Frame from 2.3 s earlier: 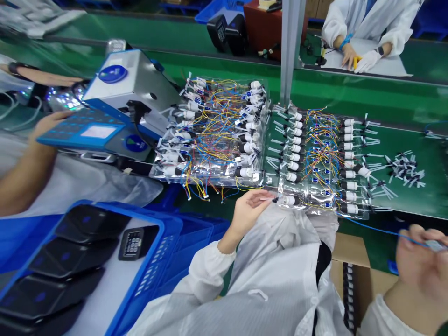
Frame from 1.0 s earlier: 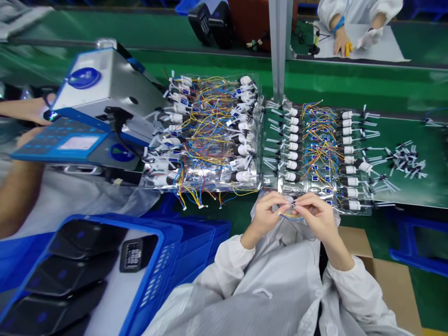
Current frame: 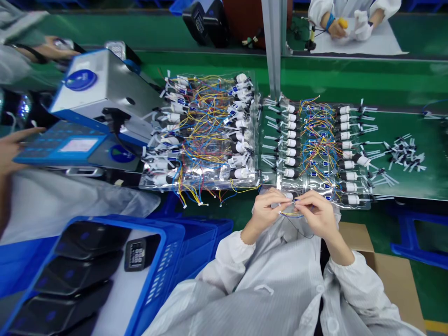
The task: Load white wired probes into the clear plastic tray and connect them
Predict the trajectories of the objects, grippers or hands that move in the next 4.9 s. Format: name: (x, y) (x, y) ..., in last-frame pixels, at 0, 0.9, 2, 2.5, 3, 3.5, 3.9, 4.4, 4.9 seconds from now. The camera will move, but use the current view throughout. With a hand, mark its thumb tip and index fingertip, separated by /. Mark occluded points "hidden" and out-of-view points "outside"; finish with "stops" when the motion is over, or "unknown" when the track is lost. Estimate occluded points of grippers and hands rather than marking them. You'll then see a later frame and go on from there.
white wired probe with black cap: (363, 161) (363, 161) (366, 162) (444, 142) (394, 134) hidden (267, 176) (290, 188) (292, 188)
white wired probe with black cap: (290, 173) (290, 173) (290, 171) (296, 163) (293, 157) (290, 152) (288, 148) stops
left hand: (291, 205)/(291, 203) (278, 179)/(268, 165) (283, 171)/(281, 165) (309, 177)/(303, 153) (426, 229)/(435, 106) unknown
right hand: (298, 205)/(295, 207) (307, 198)/(301, 193) (370, 168)/(372, 160) (432, 156)/outside unknown

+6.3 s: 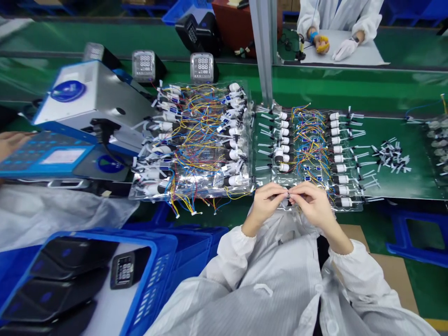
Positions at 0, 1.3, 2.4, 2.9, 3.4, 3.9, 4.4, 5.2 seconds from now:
white wired probe with black cap: (279, 155) (279, 155) (279, 155) (277, 168) (267, 142) (271, 166) (285, 183) (317, 143)
left hand: (288, 194)/(289, 194) (290, 191)/(294, 175) (281, 186)/(286, 185) (265, 174)/(269, 171) (253, 128)/(257, 125) (267, 161)/(271, 160) (324, 156)/(320, 154) (360, 73)/(355, 73)
right hand: (291, 195)/(288, 196) (294, 201)/(290, 199) (305, 152)/(301, 148) (318, 150)/(321, 143) (306, 162)/(301, 149) (320, 144)/(318, 145) (319, 150)/(320, 146) (349, 127)/(344, 111)

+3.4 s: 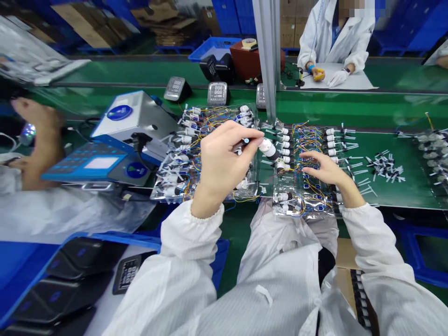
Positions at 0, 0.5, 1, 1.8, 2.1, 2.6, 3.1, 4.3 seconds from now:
white wired probe with black cap: (269, 149) (272, 171) (285, 186) (307, 148) (322, 174) (307, 159) (321, 140) (364, 136)
white wired probe with black cap: (286, 171) (286, 171) (286, 171) (286, 171) (286, 171) (286, 171) (286, 171) (294, 135)
left hand: (258, 139)/(261, 137) (269, 166)/(272, 165) (318, 163)/(315, 162) (334, 101)/(331, 100) (344, 105)/(343, 109) (344, 87)/(342, 92) (329, 50)/(328, 62) (323, 66)/(320, 74)
right hand: (304, 170)/(299, 159) (314, 153)/(313, 154) (314, 158)/(315, 155) (331, 137)/(329, 126) (356, 113)/(336, 124) (318, 124)/(321, 120) (353, 104)/(352, 115) outside

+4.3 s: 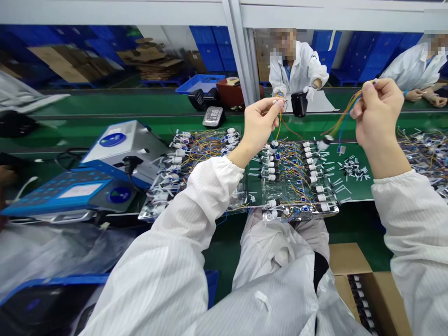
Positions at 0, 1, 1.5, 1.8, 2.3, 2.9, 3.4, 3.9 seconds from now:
white wired probe with black cap: (325, 143) hidden hidden hidden (318, 171) stops
white wired probe with black cap: (274, 147) (282, 167) (307, 172) (308, 179) (274, 187) (272, 190) (272, 193) (277, 198)
left hand: (284, 100)/(285, 104) (290, 123)/(290, 126) (295, 189)/(293, 175) (295, 199)/(295, 198) (251, 185)/(253, 177) (264, 188)/(265, 187) (269, 197)/(274, 193) (280, 197)/(283, 195)
right hand: (362, 81)/(366, 92) (293, 157)/(293, 148) (312, 147)/(306, 159) (314, 158)/(305, 168) (319, 178)/(321, 185) (362, 170)/(368, 162) (311, 185)/(313, 177) (291, 193)/(290, 190)

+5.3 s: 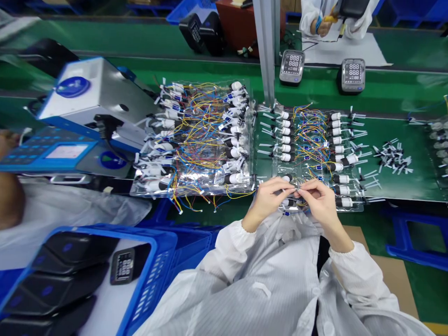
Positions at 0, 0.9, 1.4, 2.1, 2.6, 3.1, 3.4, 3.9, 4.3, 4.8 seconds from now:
white wired probe with black cap: (351, 160) (351, 160) (351, 160) (381, 138) (430, 91) hidden (204, 29) (278, 136) (290, 154) (288, 166)
left hand: (293, 190)/(295, 189) (282, 189)/(272, 164) (291, 201)/(287, 183) (298, 200)/(298, 174) unknown
right hand: (300, 190)/(301, 191) (297, 177)/(295, 175) (300, 181)/(294, 179) (370, 143)/(373, 131) (382, 133)/outside (288, 182)/(285, 167) (323, 197)/(300, 180) (403, 196)/(399, 194) (430, 184)/outside (406, 165)/(420, 162)

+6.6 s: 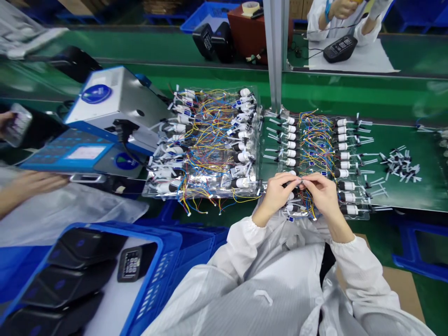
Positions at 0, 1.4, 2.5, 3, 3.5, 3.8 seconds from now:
left hand: (299, 181)/(301, 181) (300, 185)/(302, 185) (276, 211)/(284, 209) (280, 171)/(271, 159) (291, 157)/(291, 153) (286, 153)/(289, 140)
right hand: (304, 181)/(301, 180) (305, 185)/(307, 186) (294, 177)/(287, 173) (299, 182)/(296, 173) (337, 177)/(335, 174) (339, 162)/(338, 158)

